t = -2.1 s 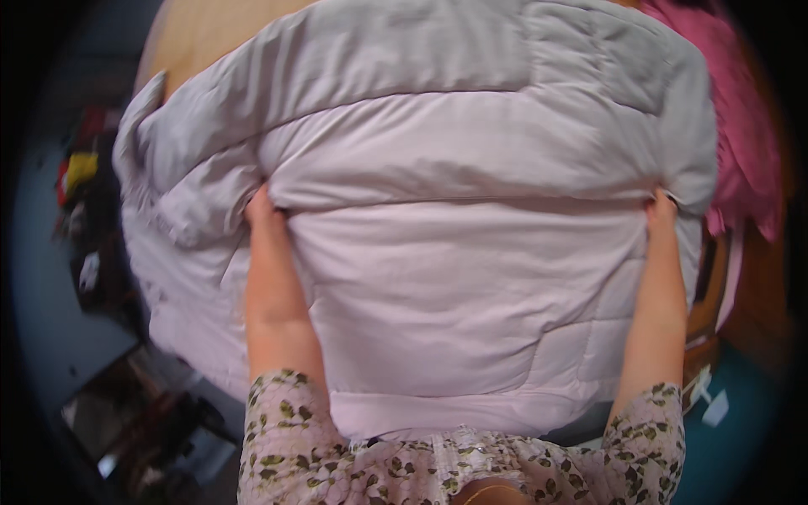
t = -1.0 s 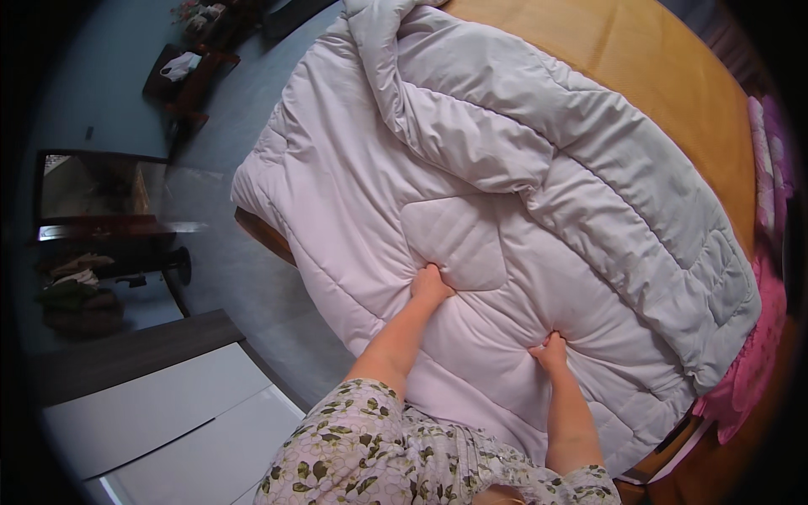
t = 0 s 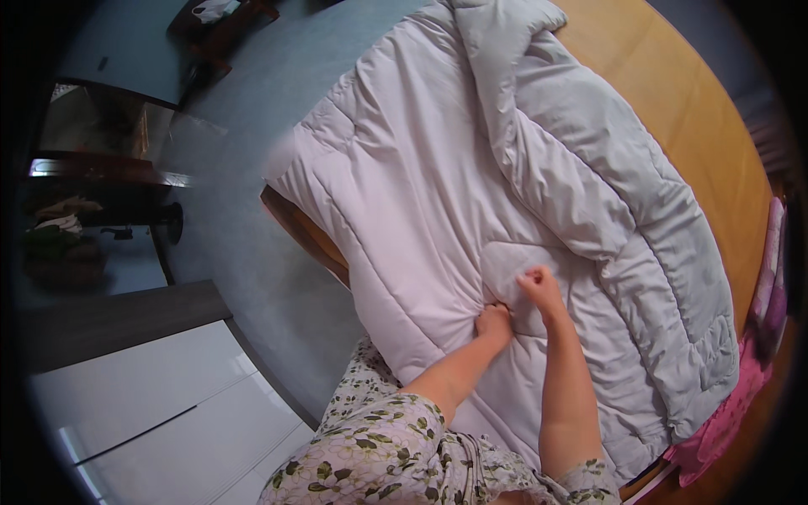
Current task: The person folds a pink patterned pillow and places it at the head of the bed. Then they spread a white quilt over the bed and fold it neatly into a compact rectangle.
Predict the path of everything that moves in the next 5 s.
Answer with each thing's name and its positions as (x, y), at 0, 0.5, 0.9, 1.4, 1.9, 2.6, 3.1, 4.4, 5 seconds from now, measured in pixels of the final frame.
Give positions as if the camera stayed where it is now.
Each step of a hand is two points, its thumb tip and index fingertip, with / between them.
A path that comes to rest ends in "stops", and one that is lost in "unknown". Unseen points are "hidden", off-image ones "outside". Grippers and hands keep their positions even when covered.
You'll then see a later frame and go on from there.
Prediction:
white quilt: (530, 240) (476, 185) (474, 174) (508, 193) (521, 163) (521, 140) (510, 142) (513, 197) (513, 194)
left hand: (507, 326)/(498, 311) (287, 193)/(293, 202) (237, 190)/(223, 195) (533, 61)/(520, 19) (386, 27)/(397, 25) outside outside (359, 46)/(365, 52) (381, 48)/(371, 44)
right hand: (518, 279)/(528, 275) (496, 268)/(525, 255) (494, 273)/(524, 263) (485, 273)/(517, 264) (483, 271)/(513, 266) (483, 279)/(516, 270) (484, 277)/(515, 269) (482, 268)/(511, 261) (483, 268)/(514, 262)

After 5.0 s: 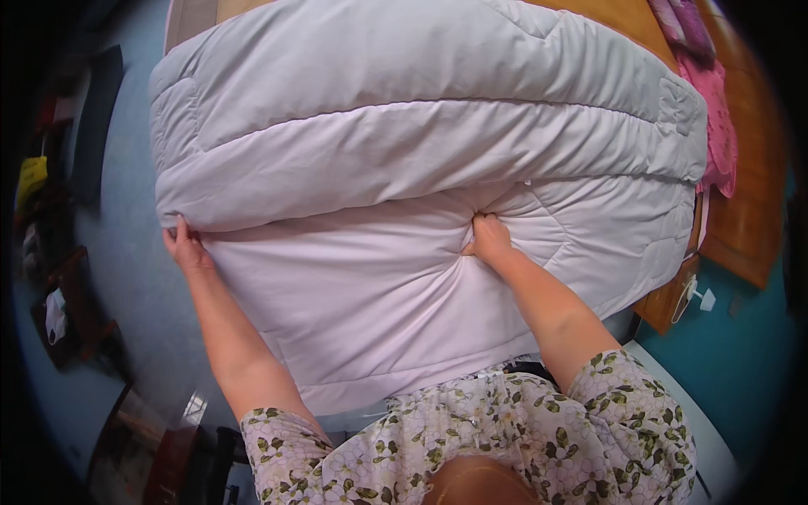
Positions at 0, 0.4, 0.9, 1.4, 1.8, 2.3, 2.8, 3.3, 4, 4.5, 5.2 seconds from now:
white quilt: (423, 183) (455, 175) (467, 170) (500, 128) (504, 104) (548, 105) (588, 105) (582, 104) (585, 113) (522, 129) (520, 116)
left hand: (179, 219)/(167, 222) (189, 214)/(160, 223) (323, 190)/(303, 171) (460, 252)/(451, 232) (390, 236)/(372, 209) (387, 250)/(368, 219) (576, 192)/(577, 168) (560, 189)/(557, 159) (567, 179)/(567, 165) (564, 180)/(562, 168) (579, 186)/(577, 168)
right hand: (464, 252)/(477, 220) (463, 249)/(472, 222) (456, 237)/(466, 209) (425, 185)/(422, 158) (623, 218)/(628, 217) (588, 209)/(605, 204) (580, 207)/(594, 203) (677, 158)/(676, 153) (685, 134)/(681, 130) (674, 127)/(675, 120) (632, 269)/(607, 266)

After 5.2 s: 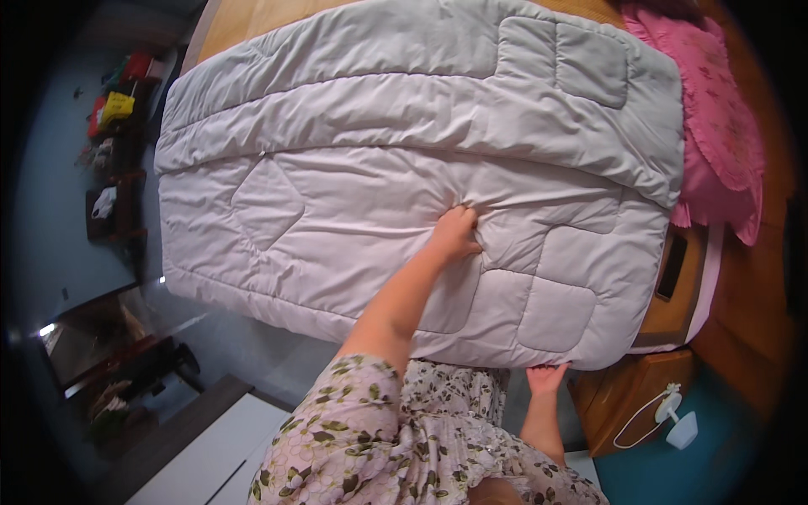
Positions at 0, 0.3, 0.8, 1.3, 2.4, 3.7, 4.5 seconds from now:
white quilt: (436, 170) (431, 167) (428, 173) (426, 188) (440, 130) (412, 163) (447, 151)
left hand: (475, 242)/(474, 222) (282, 279)/(267, 285) (260, 317)/(278, 320) (280, 316)/(296, 308) (249, 109)/(235, 114) (403, 137)/(394, 108) (401, 158)/(395, 128)
right hand: (572, 360)/(548, 352) (533, 364)/(517, 360) (518, 353)/(506, 341) (560, 377)/(551, 359) (642, 174)/(654, 184) (603, 168)/(616, 156) (631, 188)/(644, 168)

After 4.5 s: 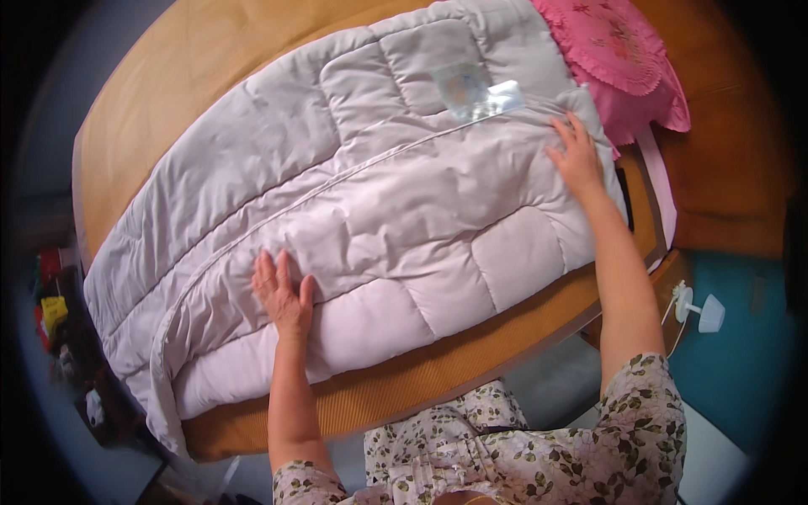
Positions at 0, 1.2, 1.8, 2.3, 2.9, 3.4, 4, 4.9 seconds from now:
white quilt: (353, 202) (353, 201) (288, 247) (219, 305) (304, 206) (304, 206) (304, 206) (192, 296)
left hand: (307, 276)/(282, 252) (324, 279)/(301, 251) (336, 269)/(316, 242) (288, 333)/(271, 324) (282, 405)/(265, 404) (285, 404)/(270, 402) (232, 421)/(239, 411) (95, 349)/(93, 349)
right hand: (553, 152)/(557, 123) (592, 158)/(606, 134) (558, 140)/(562, 121) (408, 375)/(403, 356) (415, 364)/(402, 329) (358, 381)/(361, 368) (268, 379)/(265, 360) unknown

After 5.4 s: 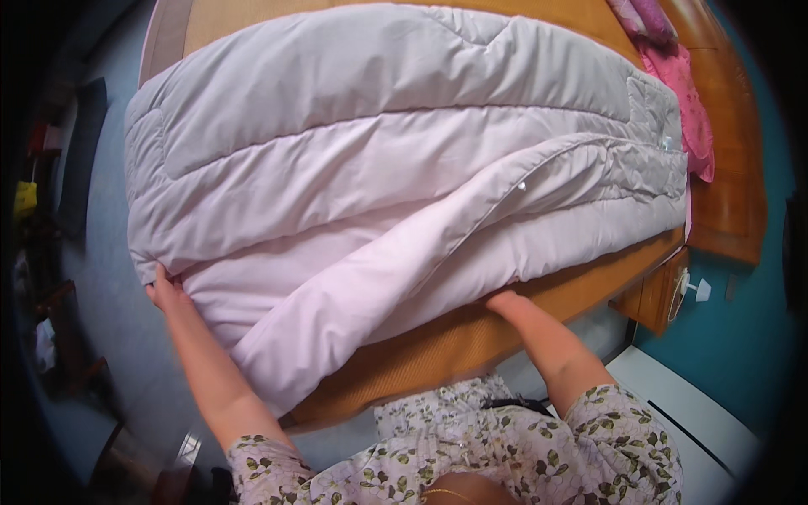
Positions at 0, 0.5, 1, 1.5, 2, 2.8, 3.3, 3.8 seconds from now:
white quilt: (398, 177) (380, 221) (366, 219) (416, 174) (453, 157) (362, 177) (345, 173) (352, 180)
left hand: (161, 263)/(155, 267) (257, 417)/(275, 405) (151, 416)/(141, 414) (254, 185)/(221, 161) (393, 161)/(379, 148) (189, 329)/(190, 345) (179, 358)/(174, 368) (193, 355)/(186, 378)

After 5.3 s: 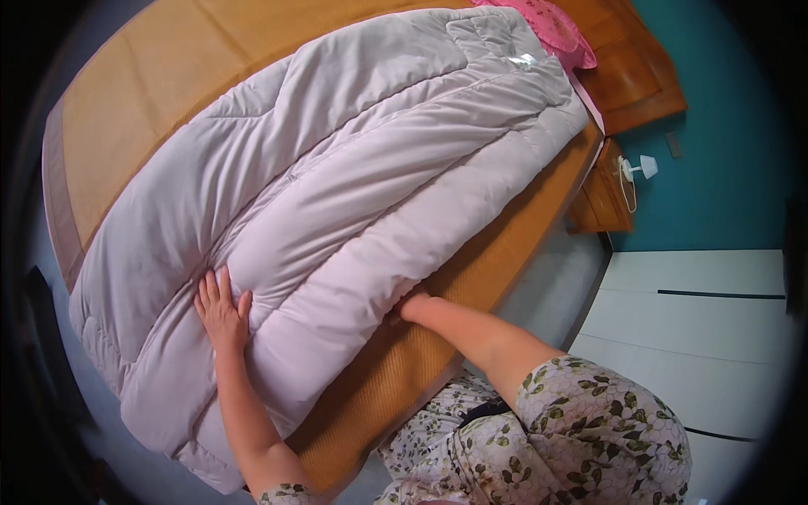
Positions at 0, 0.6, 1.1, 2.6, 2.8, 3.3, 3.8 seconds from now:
white quilt: (322, 215) (348, 190) (384, 176) (432, 136) (429, 135) (465, 104) (474, 102)
left hand: (247, 295)/(223, 269) (340, 333)/(333, 311) (409, 326)/(385, 293) (380, 226)/(356, 207) (380, 222)/(355, 205) (486, 125)/(473, 107) (470, 131)/(462, 112)
right hand: (397, 318)/(394, 286) (386, 316)/(376, 288) (471, 241)/(461, 233) (501, 179)/(503, 163) (497, 178)/(499, 162) (503, 179)/(495, 170) (559, 66)/(560, 65)

